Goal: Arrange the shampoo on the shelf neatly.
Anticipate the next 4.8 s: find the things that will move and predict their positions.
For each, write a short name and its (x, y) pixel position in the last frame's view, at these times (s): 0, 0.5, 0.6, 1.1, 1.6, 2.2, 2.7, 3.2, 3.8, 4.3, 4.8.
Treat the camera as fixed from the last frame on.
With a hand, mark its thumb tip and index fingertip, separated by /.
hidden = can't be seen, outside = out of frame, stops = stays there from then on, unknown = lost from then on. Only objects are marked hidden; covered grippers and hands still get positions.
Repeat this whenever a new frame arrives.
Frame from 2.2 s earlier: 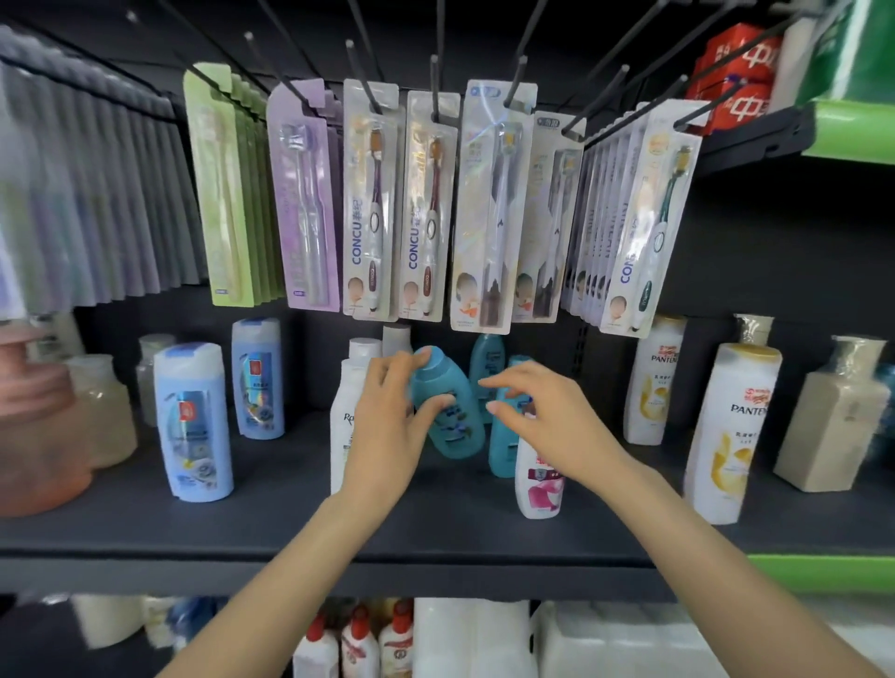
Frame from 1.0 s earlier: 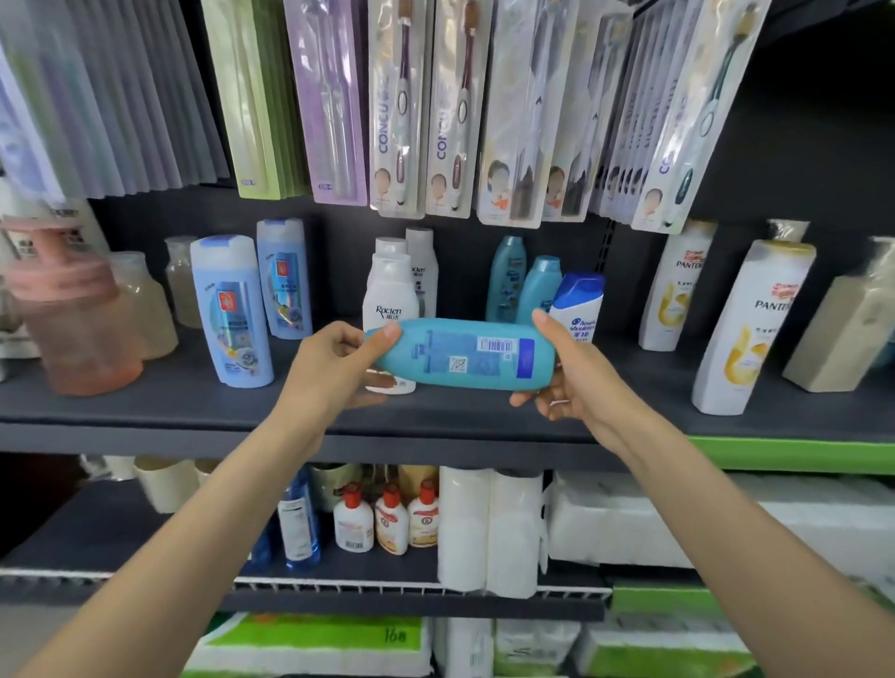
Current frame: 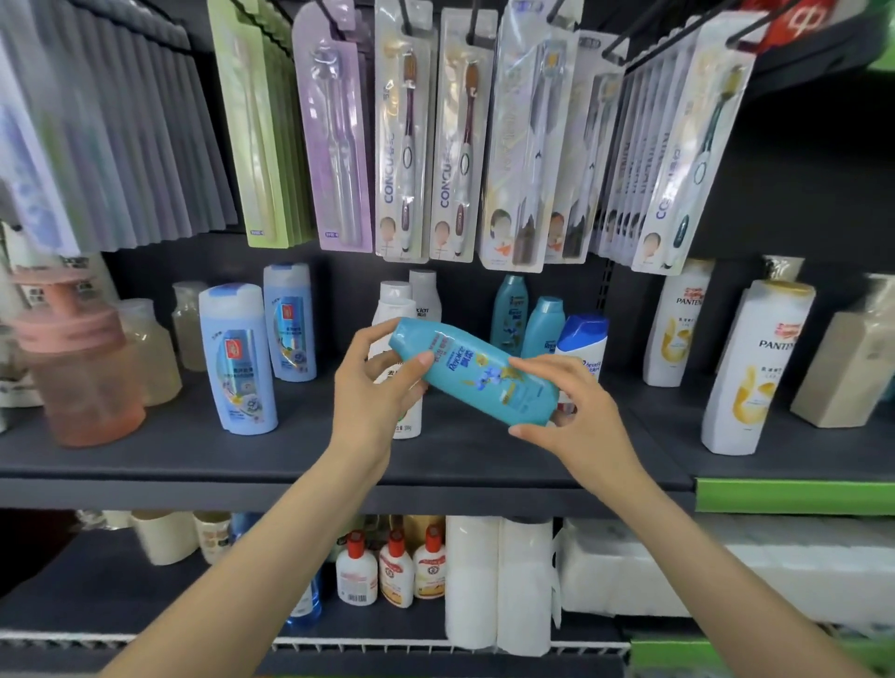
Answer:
teal shampoo bottle: (475, 372) (517, 329) (519, 324) (518, 344) (520, 331) (523, 329) (522, 328) (531, 320) stops
teal shampoo bottle: (509, 316) (509, 316) (509, 316) (509, 316) (509, 316) (509, 316) (509, 316) (509, 316) (506, 313) (504, 322) (538, 328)
left hand: (431, 352)/(407, 326) (491, 321)/(485, 281) (497, 317)/(492, 280) (507, 330)/(488, 296) (503, 352)/(492, 321) (502, 335)/(498, 318) (511, 334)/(506, 317) (495, 319)/(486, 301) (495, 330)/(488, 318) (499, 342)/(483, 325) (515, 353)/(498, 323)
right hand: (508, 431)/(508, 361) (579, 330)/(570, 309) (580, 313)/(572, 294) (568, 324)/(568, 297) (574, 360)/(576, 315) (576, 346)/(579, 307) (565, 318)/(554, 302) (570, 317)/(553, 295) (571, 319)/(550, 301) (570, 319)/(553, 302) (585, 320)/(582, 297)

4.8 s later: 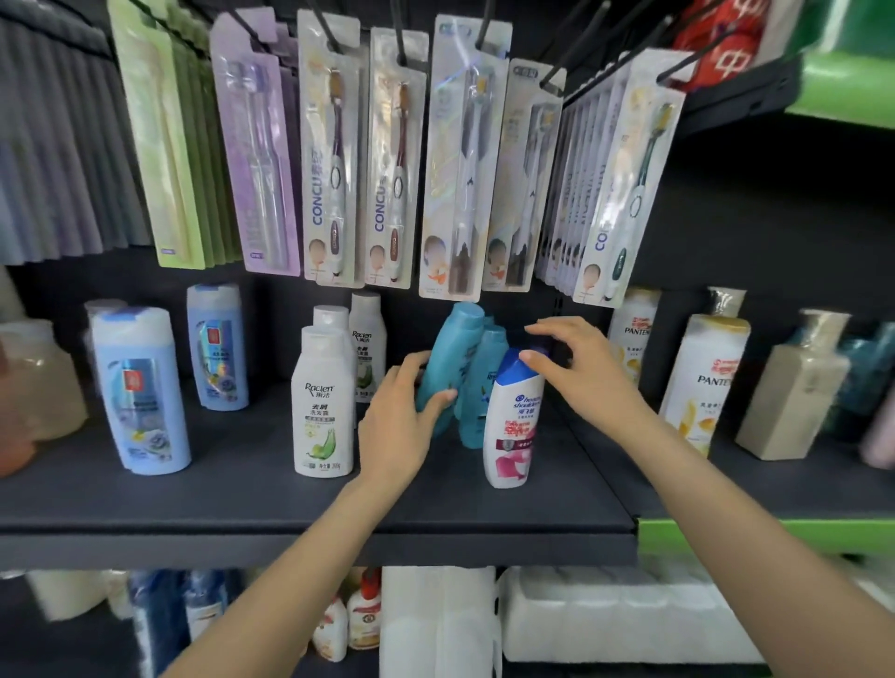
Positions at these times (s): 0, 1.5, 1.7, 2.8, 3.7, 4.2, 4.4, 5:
teal shampoo bottle: (449, 368) (426, 456) (421, 455) (428, 372) (444, 350) (453, 346) stops
left hand: (450, 385)/(434, 353) (354, 389)/(358, 403) (353, 387)/(357, 410) (420, 374)/(406, 340) (436, 367)/(428, 352) (443, 361)/(442, 347) (444, 360)/(444, 345) (444, 348)/(438, 344)
right hand: (522, 352)/(521, 327) (532, 378)/(505, 434) (518, 380)/(499, 439) (538, 339)/(528, 333) (494, 325)/(483, 310) (492, 325)/(480, 314) (492, 325)/(480, 314) (503, 312)/(486, 313)

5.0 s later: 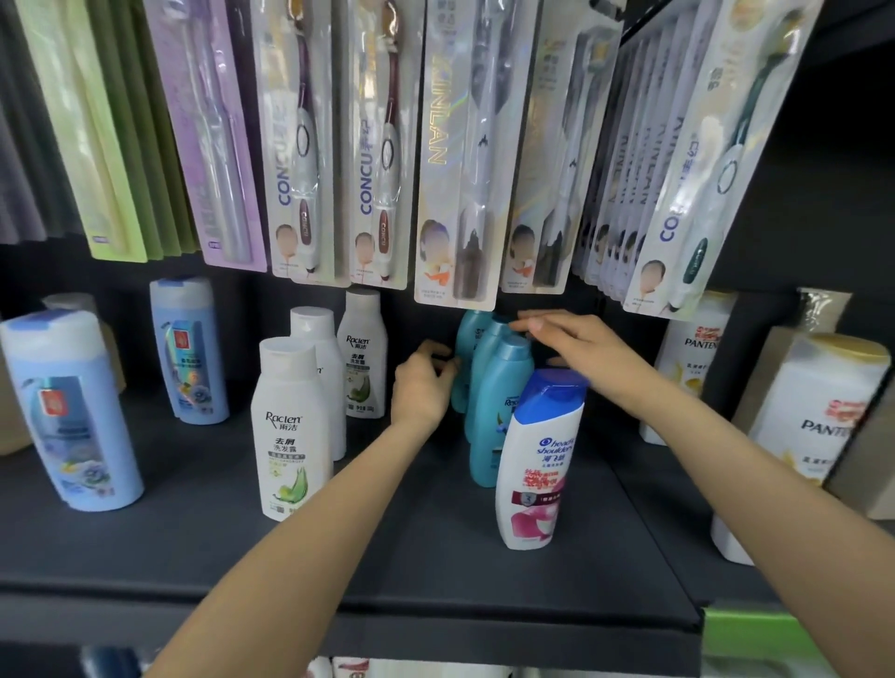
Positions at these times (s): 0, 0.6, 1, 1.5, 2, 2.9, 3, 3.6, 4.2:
small white Rocien shampoo bottle: (292, 429) (292, 429) (292, 429) (237, 457) (172, 462) (125, 518) (116, 518) (119, 502) (111, 497)
left hand: (455, 359)/(448, 354) (352, 379)/(351, 364) (252, 423)/(245, 353) (240, 427)/(244, 362) (91, 422)/(72, 384) outside/(67, 472) outside/(58, 468) (62, 522)/(82, 461) (82, 438)/(92, 374)
right hand: (527, 321)/(505, 321) (437, 389)/(417, 377) (243, 432)/(271, 337) (251, 410)/(231, 370) (226, 533)/(255, 482) (286, 489)/(300, 507) (286, 467)/(299, 512) (266, 522)/(297, 419) (256, 561)/(301, 489)

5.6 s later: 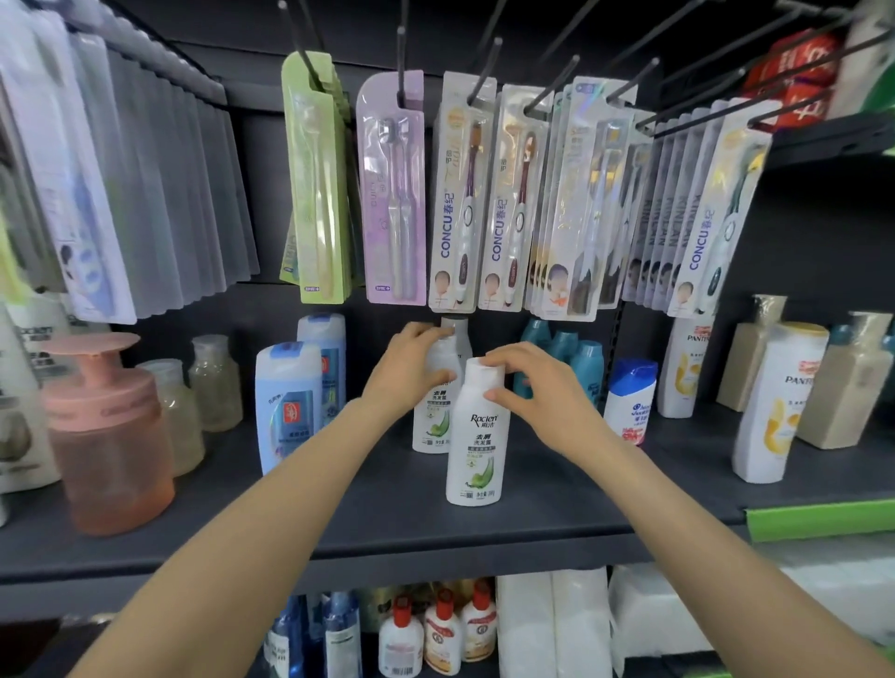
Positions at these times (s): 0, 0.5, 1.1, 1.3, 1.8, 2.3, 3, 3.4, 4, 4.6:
small white Rocien shampoo bottle: (438, 397) (433, 400) (349, 377) (333, 405) (373, 442) (381, 432) (393, 421) (392, 409) (393, 403) (447, 400)
left hand: (453, 375)/(448, 325) (442, 398)/(436, 345) (367, 368)/(308, 312) (323, 380)/(247, 343) (301, 444)/(293, 359) (280, 400)/(293, 421) (293, 395)/(309, 382) (353, 375)/(327, 341) (397, 375)/(385, 326) (455, 381)/(455, 341)
right hand: (487, 390)/(478, 358) (482, 393)/(477, 363) (415, 416)/(410, 367) (405, 436)/(393, 398) (462, 431)/(437, 423) (466, 408)/(444, 428) (478, 418)/(459, 417) (442, 474)/(462, 433) (494, 379)/(494, 349) (489, 376)/(486, 365)

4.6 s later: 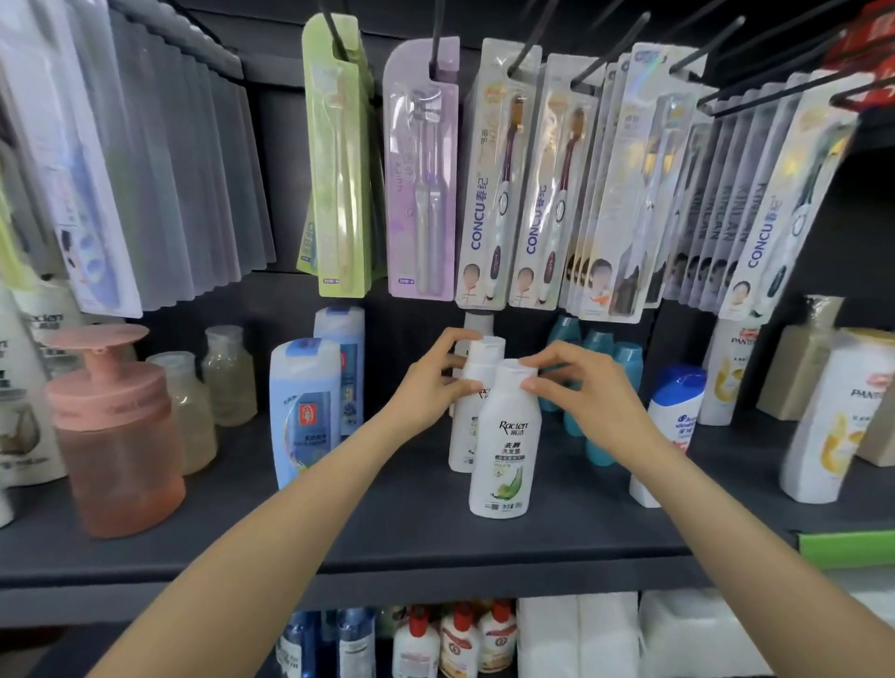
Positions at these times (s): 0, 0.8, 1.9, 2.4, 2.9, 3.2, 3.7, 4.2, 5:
small white Rocien shampoo bottle: (473, 405) (488, 384) stops
small white Rocien shampoo bottle: (480, 324) (480, 324) (500, 344) (549, 394) (619, 449) (603, 476) (574, 490) (585, 587) (398, 570)
left hand: (481, 384)/(483, 341) (512, 355)/(506, 334) (507, 356)/(509, 341) (507, 352)/(509, 330) (541, 373)/(550, 339) (610, 474)/(592, 414) (512, 539)/(525, 457) outside/(470, 539) (290, 662)/(281, 539)
right hand: (521, 382)/(519, 370) (550, 357)/(535, 354) (494, 351)/(493, 325) (541, 372)/(529, 333) (602, 402)/(605, 361) (634, 420)/(650, 373) (650, 424)/(652, 440) (709, 530)/(672, 490) (540, 547)/(530, 454)

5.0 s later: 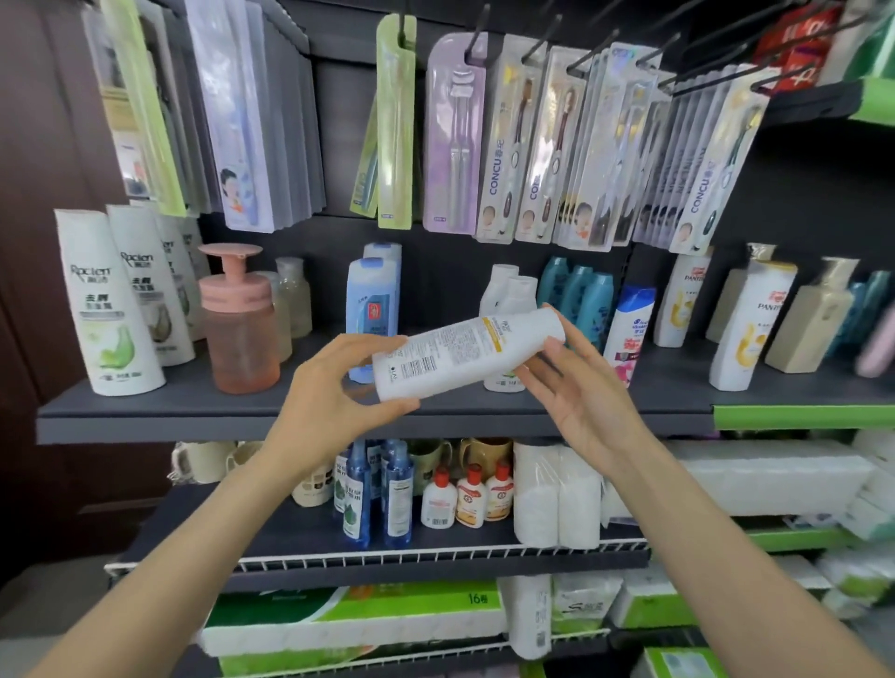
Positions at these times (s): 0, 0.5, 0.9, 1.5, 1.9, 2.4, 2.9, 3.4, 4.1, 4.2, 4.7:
small white Rocien shampoo bottle: (468, 354) (459, 355) (472, 324) (451, 306) (462, 302) (477, 297) stops
light blue shampoo bottle: (372, 313) (372, 313) (372, 313) (372, 313) (372, 313) (372, 313) (372, 313) (370, 321) (353, 326) (359, 336) (365, 353)
left hand: (412, 398)/(408, 334) (457, 356)/(458, 305) (482, 316)/(483, 282) (454, 297)/(445, 274) (459, 306)/(452, 279) (468, 303)/(467, 282) (454, 287)/(452, 277) (369, 297)/(361, 246) (317, 309)/(289, 273) (309, 327)/(285, 291) (279, 345)/(288, 337)
right hand: (543, 342)/(537, 305) (482, 299)/(510, 290) (480, 277)/(502, 263) (512, 270)/(500, 259) (513, 271)/(501, 264) (513, 271)/(500, 264) (488, 256)/(478, 250) (381, 302)/(386, 264) (378, 371)/(383, 353) (390, 370)/(395, 350) (402, 371)/(407, 334)

